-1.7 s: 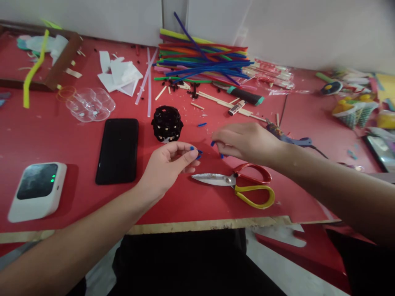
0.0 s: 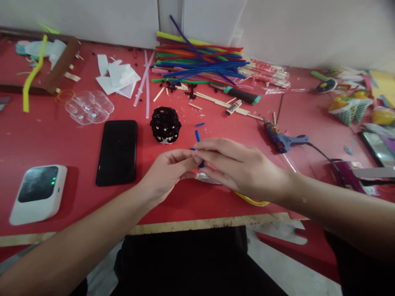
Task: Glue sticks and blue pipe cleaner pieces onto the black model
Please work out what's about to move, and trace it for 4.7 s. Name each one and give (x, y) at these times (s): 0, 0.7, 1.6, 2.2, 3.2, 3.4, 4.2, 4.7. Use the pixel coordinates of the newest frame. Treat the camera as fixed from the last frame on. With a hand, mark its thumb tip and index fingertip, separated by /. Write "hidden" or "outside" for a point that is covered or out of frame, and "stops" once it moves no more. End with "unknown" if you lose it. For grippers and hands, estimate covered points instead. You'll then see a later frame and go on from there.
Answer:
scissors with yellow and red handles: (239, 194) (239, 194) (235, 180) (262, 189) (258, 195) (256, 197) (235, 179) (235, 179)
longer blue pipe cleaner piece: (198, 139) (196, 139) (194, 138) (205, 148) (210, 156) (209, 159) (205, 137) (208, 132)
short blue pipe cleaner piece: (201, 164) hidden (192, 149) (199, 158) (203, 168) (203, 169) (192, 149) (197, 153)
left hand: (205, 158)/(203, 159) (207, 162)/(203, 162) (200, 152)/(196, 156) (205, 162)/(202, 164) (208, 175)/(204, 177) (207, 175)/(205, 179) (199, 152)/(196, 153) (205, 155)/(202, 158)
right hand: (208, 167)/(194, 161) (204, 167)/(193, 160) (257, 187)/(242, 180) (251, 193)/(262, 194) (243, 205)/(266, 208) (242, 209)/(266, 213) (240, 151)/(236, 149) (215, 138)/(213, 137)

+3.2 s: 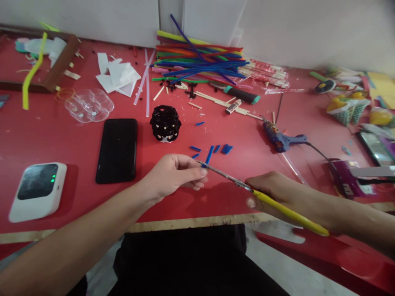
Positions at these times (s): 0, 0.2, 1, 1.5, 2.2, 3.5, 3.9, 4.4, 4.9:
scissors with yellow and red handles: (257, 193) (255, 195) (234, 177) stops
longer blue pipe cleaner piece: (209, 155) (208, 157) (205, 135) (208, 131) (233, 126) (212, 143) (214, 141) stops
short blue pipe cleaner piece: (203, 166) (203, 168) (192, 147) (197, 151) (214, 146) (203, 149) (206, 150) (205, 150) hidden
left hand: (208, 173)/(204, 175) (207, 174)/(205, 177) (199, 150)/(196, 152) (205, 154)/(201, 156) (223, 152)/(215, 152) (211, 146)/(204, 147) (212, 148)/(205, 148) stops
right hand: (242, 203)/(265, 206) (241, 207)/(265, 211) (239, 150)/(236, 148) (214, 137)/(212, 137) (226, 122)/(218, 118) (205, 155)/(205, 129) (204, 156)/(199, 143) stops

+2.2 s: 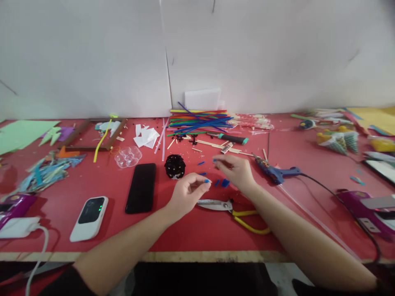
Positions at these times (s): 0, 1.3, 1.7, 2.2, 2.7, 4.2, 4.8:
scissors with yellow and red handles: (233, 209) (233, 209) (233, 209) (233, 209) (233, 209) hidden (261, 211)
longer blue pipe cleaner piece: (216, 167) (199, 178) (200, 177) (200, 178) (198, 176) (194, 172) (201, 176)
left hand: (212, 185)/(208, 185) (203, 181)/(201, 182) (203, 182)/(202, 183) (202, 183)/(202, 180) (203, 184)/(203, 181) (199, 177)/(197, 180) (205, 184)/(200, 189)
right hand: (216, 163)/(211, 160) (201, 188)/(199, 169) (201, 189)/(196, 179) stops

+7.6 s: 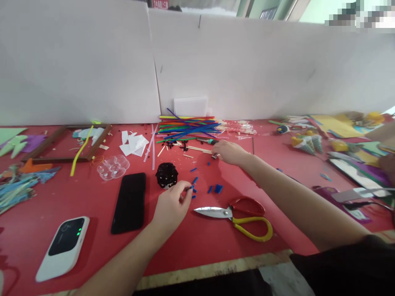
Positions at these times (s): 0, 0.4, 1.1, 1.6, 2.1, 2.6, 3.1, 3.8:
beige lighter with black top: (216, 155) (213, 159) (211, 183) (208, 181) (210, 166) (208, 179) (204, 183) (202, 186)
short blue pipe cleaner piece: (192, 189) (193, 190) (196, 189) (193, 183) (190, 181) (191, 181) (198, 186) (199, 188)
left hand: (191, 191)/(193, 189) (191, 192)/(192, 191) (194, 192)/(195, 191) (189, 186)/(188, 191) (186, 184)/(186, 190) (187, 184)/(187, 191) (192, 188)/(193, 194) (194, 190)/(194, 196)

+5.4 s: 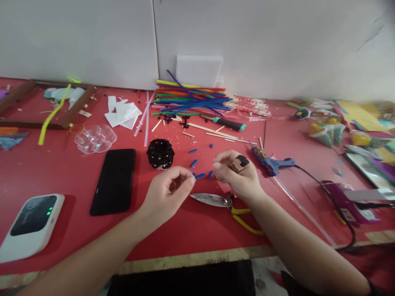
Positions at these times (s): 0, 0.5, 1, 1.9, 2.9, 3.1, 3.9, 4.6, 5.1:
beige lighter with black top: (239, 163) (251, 172) (238, 178) (232, 181) (239, 187) (238, 189) (220, 164) (221, 162) (212, 190)
short blue pipe cleaner piece: (200, 176) (200, 177) (201, 178) (202, 180) (204, 184) (204, 185) (205, 166) (205, 166) hidden
left hand: (193, 178)/(192, 185) (192, 179)/(191, 187) (194, 180)/(193, 188) (196, 182)/(195, 189) (198, 183)/(196, 193) (197, 184)/(194, 193) (190, 183)/(189, 180) (182, 178)/(184, 179) (181, 176)/(183, 177)
right hand: (214, 164)/(214, 165) (216, 167)/(216, 168) (211, 174)/(210, 175) (208, 182)/(209, 180) (209, 187)/(208, 185) (208, 188)/(208, 187) (212, 163)/(214, 169) (211, 164)/(215, 167) (206, 182)/(198, 187)

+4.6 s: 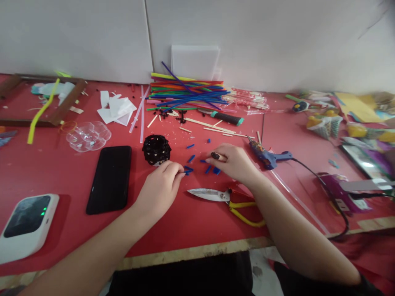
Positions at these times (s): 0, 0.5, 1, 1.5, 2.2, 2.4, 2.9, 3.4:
beige lighter with black top: (219, 156) (210, 185) (224, 179) (227, 179) (211, 171) (211, 172) (207, 173) (206, 172)
short blue pipe cleaner piece: (188, 169) (187, 170) (196, 174) (198, 174) (194, 167) stops
left hand: (180, 174)/(182, 175) (178, 172)/(180, 173) (190, 176)/(191, 178) (192, 176)/(192, 177) (187, 167)/(186, 171) (186, 168)/(186, 171) (186, 167)/(187, 173) (186, 169)/(186, 174)
right hand: (209, 159)/(213, 162) (204, 177)/(196, 182) (203, 177)/(202, 176) (205, 176)/(205, 175) (210, 167)/(219, 184) (211, 169)/(218, 186) (208, 170)/(214, 186) (206, 170)/(212, 186)

